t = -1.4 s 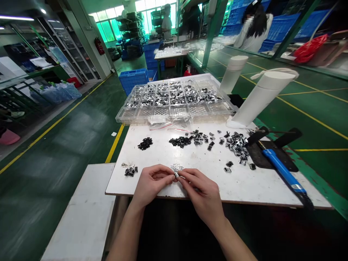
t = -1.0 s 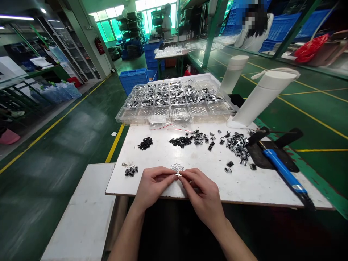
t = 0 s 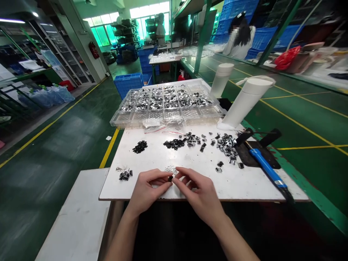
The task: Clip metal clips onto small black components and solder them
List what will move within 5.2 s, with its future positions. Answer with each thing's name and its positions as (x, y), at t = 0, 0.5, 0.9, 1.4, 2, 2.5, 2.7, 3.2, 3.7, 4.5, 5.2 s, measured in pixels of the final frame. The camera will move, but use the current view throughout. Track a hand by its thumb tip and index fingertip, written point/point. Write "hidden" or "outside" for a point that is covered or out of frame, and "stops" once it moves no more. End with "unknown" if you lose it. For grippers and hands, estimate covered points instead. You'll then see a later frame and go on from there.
blue soldering iron: (264, 164) (245, 178) (231, 188) (211, 182) (208, 183) stops
left hand: (172, 182)/(174, 175) (170, 180)/(168, 170) (170, 179)/(168, 169) (170, 179)/(170, 170) stops

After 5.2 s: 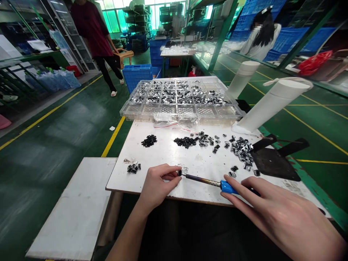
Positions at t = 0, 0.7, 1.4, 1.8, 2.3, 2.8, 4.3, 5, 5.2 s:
blue soldering iron: (227, 187) (226, 187) (275, 191) (319, 193) (290, 170) (293, 175) stops
small black component with metal clip: (179, 173) (179, 173) (178, 173) (213, 181) hidden hidden hidden hidden hidden
pile of black and silver clipped components: (243, 150) (243, 150) (243, 150) (243, 150) (243, 150) (245, 150) (240, 161) (244, 162) (239, 160)
left hand: (180, 177)/(183, 170) (180, 177)/(183, 170) (180, 177)/(182, 171) (209, 183)/(217, 181) (234, 157)/(241, 156) (246, 177)/(248, 148) (264, 156)/(257, 154) (257, 156)/(248, 145) (242, 151)/(227, 136)
right hand: (232, 197)/(225, 177) (231, 197)/(224, 178) (279, 203)/(274, 188) (330, 211)/(323, 197) (299, 175)/(298, 172) (260, 177)/(258, 165) (271, 178)/(276, 171) (260, 176)/(269, 166) (260, 176)/(268, 167)

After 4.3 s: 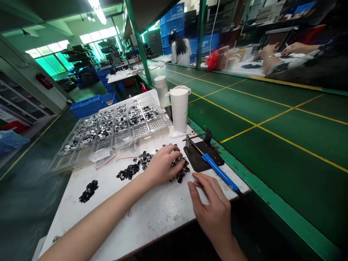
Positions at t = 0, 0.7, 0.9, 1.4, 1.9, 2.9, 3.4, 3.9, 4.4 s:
pile of black and silver clipped components: (181, 168) (180, 170) (177, 169) (176, 169) (174, 170) (175, 170) (175, 169) (177, 169) (173, 174)
left hand: (185, 160)/(185, 158) (177, 165)/(176, 153) (169, 164)/(162, 150) (167, 166)/(160, 152) (164, 175)/(158, 158) (169, 158)/(160, 147) (178, 169)/(164, 148) (183, 168)/(176, 151) (170, 152)/(170, 143)
right hand: (191, 184)/(191, 175) (182, 187)/(186, 173) (181, 187)/(185, 174) (181, 187)/(184, 174) (181, 186)/(184, 175) (180, 187)/(183, 177) (178, 188)/(185, 172) (167, 197)/(181, 168) (170, 193)/(183, 165)

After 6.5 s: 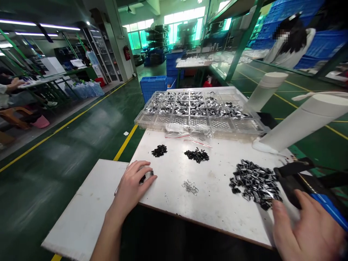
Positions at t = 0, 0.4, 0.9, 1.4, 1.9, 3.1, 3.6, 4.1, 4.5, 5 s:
small silver metal clip: (149, 174) (180, 178) (182, 184) (178, 179) (179, 178) (180, 181) stops
left hand: (154, 175)/(154, 172) (181, 180)/(182, 176) (182, 189)/(186, 185) (179, 181)/(181, 177) (181, 182)/(181, 175) (180, 184)/(184, 180) (181, 188)/(185, 183) (181, 189)/(184, 182) (180, 189)/(184, 182) (182, 186)/(184, 181)
right hand: (275, 208)/(299, 188) (205, 175)/(200, 171) (169, 145)/(163, 146) (194, 176)/(188, 179) (196, 178)/(190, 183) (160, 146)/(158, 146) (148, 154)/(155, 153) (157, 157)/(157, 156) (159, 155)/(155, 156) (157, 151)/(154, 151)

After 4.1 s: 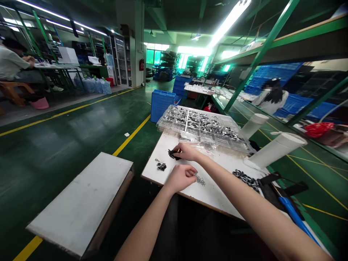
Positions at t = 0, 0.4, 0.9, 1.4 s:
right hand: (175, 154)/(174, 154) (177, 153)/(172, 154) (178, 149)/(175, 149) (194, 154)/(191, 152)

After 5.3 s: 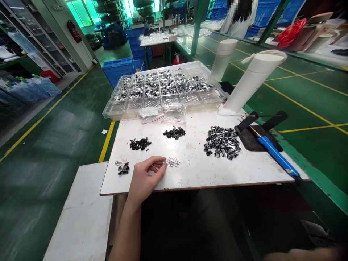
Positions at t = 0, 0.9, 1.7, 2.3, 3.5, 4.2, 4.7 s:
small silver metal clip: (166, 162) (164, 163) (167, 161) (170, 163) stops
left hand: (166, 165)/(167, 161) (166, 165)/(167, 161) (170, 164)/(169, 158) (172, 166)/(171, 161) (175, 170)/(174, 163) (172, 169)/(173, 162) (172, 168)/(174, 161)

